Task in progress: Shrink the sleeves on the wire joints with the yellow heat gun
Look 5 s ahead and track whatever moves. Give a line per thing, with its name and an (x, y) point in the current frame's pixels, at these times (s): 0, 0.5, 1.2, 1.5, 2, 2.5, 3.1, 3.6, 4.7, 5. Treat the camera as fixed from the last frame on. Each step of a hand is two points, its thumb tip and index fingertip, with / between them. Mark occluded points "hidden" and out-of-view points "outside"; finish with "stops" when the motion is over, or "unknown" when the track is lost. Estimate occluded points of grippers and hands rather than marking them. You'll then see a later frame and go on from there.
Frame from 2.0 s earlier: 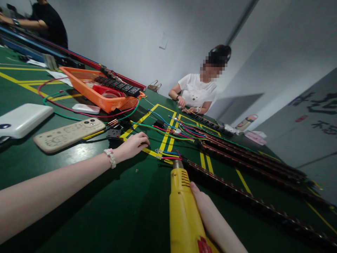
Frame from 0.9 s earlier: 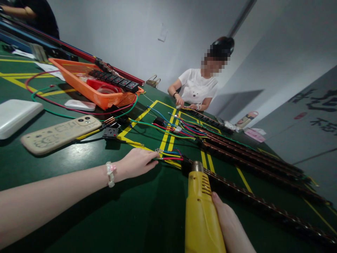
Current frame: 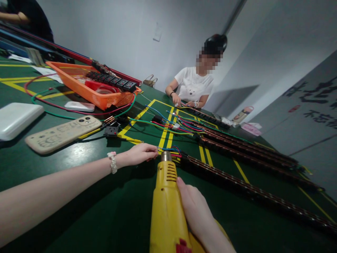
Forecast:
yellow heat gun: (168, 209) (163, 209) (188, 213) (185, 210) (163, 208) (163, 203) (188, 207) (184, 208) (185, 213) (187, 219)
left hand: (158, 155)/(156, 159) (158, 153)/(155, 158) (160, 153)/(155, 159) (161, 152)/(156, 159) (162, 150)/(156, 157) (161, 150)/(155, 157) (146, 137)/(146, 126) (145, 142)/(148, 130) (156, 154)/(161, 154) (159, 156)/(161, 155)
right hand: (178, 176)/(174, 199) (175, 174)/(169, 197) (199, 181)/(191, 201) (197, 179)/(189, 199) (177, 174)/(171, 195) (177, 175)/(171, 195) (201, 180)/(190, 197) (195, 179)/(188, 199) stops

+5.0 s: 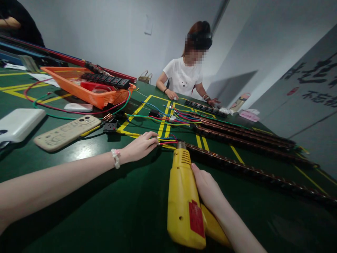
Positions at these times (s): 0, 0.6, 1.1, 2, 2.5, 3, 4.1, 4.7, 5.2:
yellow heat gun: (184, 197) (161, 199) (166, 198) (193, 205) (178, 192) (177, 193) (169, 192) (160, 190) (180, 191)
bundle of colored wires with sleeves: (167, 143) (169, 144) (170, 142) hidden hidden (180, 148) (168, 141) stops
right hand: (191, 163)/(188, 181) (171, 161)/(169, 179) (174, 161)/(171, 179) (187, 163)/(181, 176) (186, 161)/(180, 176) (187, 162)/(180, 176) (179, 160)/(175, 176) (170, 158)/(167, 169) (188, 161)/(183, 173)

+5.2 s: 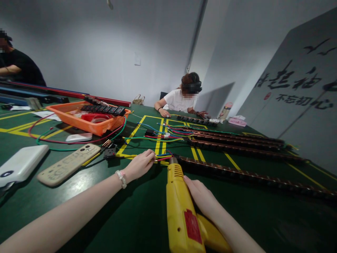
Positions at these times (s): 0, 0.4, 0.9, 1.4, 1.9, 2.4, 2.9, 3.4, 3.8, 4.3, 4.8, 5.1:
yellow heat gun: (182, 207) (182, 207) (168, 211) (167, 210) (179, 204) (174, 207) (165, 212) (166, 211) (169, 210) (182, 206) (184, 210) (178, 212)
right hand: (184, 175)/(182, 188) (184, 175)/(183, 189) (172, 175)/(172, 191) (171, 174)/(170, 188) (182, 172)/(180, 184) (178, 176)/(176, 181) (169, 175)/(169, 188) (170, 176)/(168, 189) (172, 176)/(171, 191) (185, 175)/(182, 187) (185, 178)/(183, 192) (180, 178)/(178, 192)

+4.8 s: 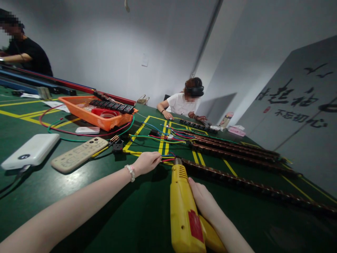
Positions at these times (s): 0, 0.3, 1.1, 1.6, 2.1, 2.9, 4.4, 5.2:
yellow heat gun: (185, 207) (179, 208) (176, 208) (182, 204) (172, 209) (184, 205) (182, 215) (169, 209)
bundle of colored wires with sleeves: (167, 160) (168, 159) (170, 158) (170, 159) (172, 158) (170, 159) (179, 164) (169, 158)
left hand: (161, 158)/(158, 163) (161, 158)/(157, 163) (160, 159)/(157, 163) (161, 162)/(159, 162) (159, 164)/(160, 164) (161, 161)/(163, 162) (198, 178)/(209, 182) (158, 161)/(159, 162)
right hand: (188, 177)/(184, 190) (183, 177)/(179, 190) (182, 176)/(179, 190) (188, 175)/(184, 186) (178, 176)/(174, 188) (189, 175)/(185, 188) (187, 182)/(182, 182) (175, 175)/(172, 190)

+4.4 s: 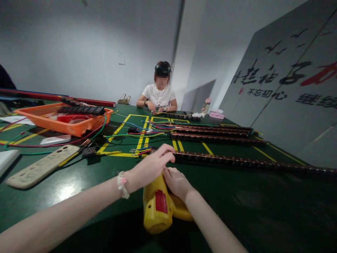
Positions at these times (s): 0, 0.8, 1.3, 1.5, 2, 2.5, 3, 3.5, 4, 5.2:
yellow heat gun: (157, 200) (143, 197) (144, 199) (152, 198) (161, 192) (149, 204) (147, 206) (162, 192) (157, 196) (158, 192)
left hand: (163, 162)/(173, 163) (133, 155)/(136, 156) (131, 159)/(133, 161) (132, 158)/(133, 159) (133, 158)/(134, 159) (134, 160)/(133, 164) (134, 158)/(131, 165) (133, 155)/(129, 163) (134, 156)/(133, 163) (133, 156)/(130, 165)
right hand: (160, 168)/(159, 170) (146, 165)/(148, 179) (145, 166)/(147, 182) (153, 166)/(155, 181) (162, 165)/(162, 179) (149, 171)/(152, 185) (151, 177)/(149, 179) (165, 168)/(164, 174) (159, 167)/(160, 177) (161, 166)/(161, 171)

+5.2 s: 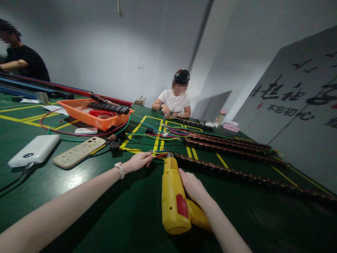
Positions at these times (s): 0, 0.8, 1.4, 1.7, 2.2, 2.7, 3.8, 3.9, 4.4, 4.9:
yellow heat gun: (174, 195) (163, 200) (166, 194) (171, 189) (167, 200) (164, 203) (172, 196) (170, 197) (164, 202) (162, 202)
right hand: (180, 170)/(177, 175) (169, 172)/(166, 179) (174, 167)/(172, 180) (179, 165)/(177, 178) (172, 174)/(169, 176) (170, 175)/(167, 177) (177, 171)/(174, 174) (175, 172)/(172, 176) (169, 174)/(166, 176) (170, 180)/(165, 175)

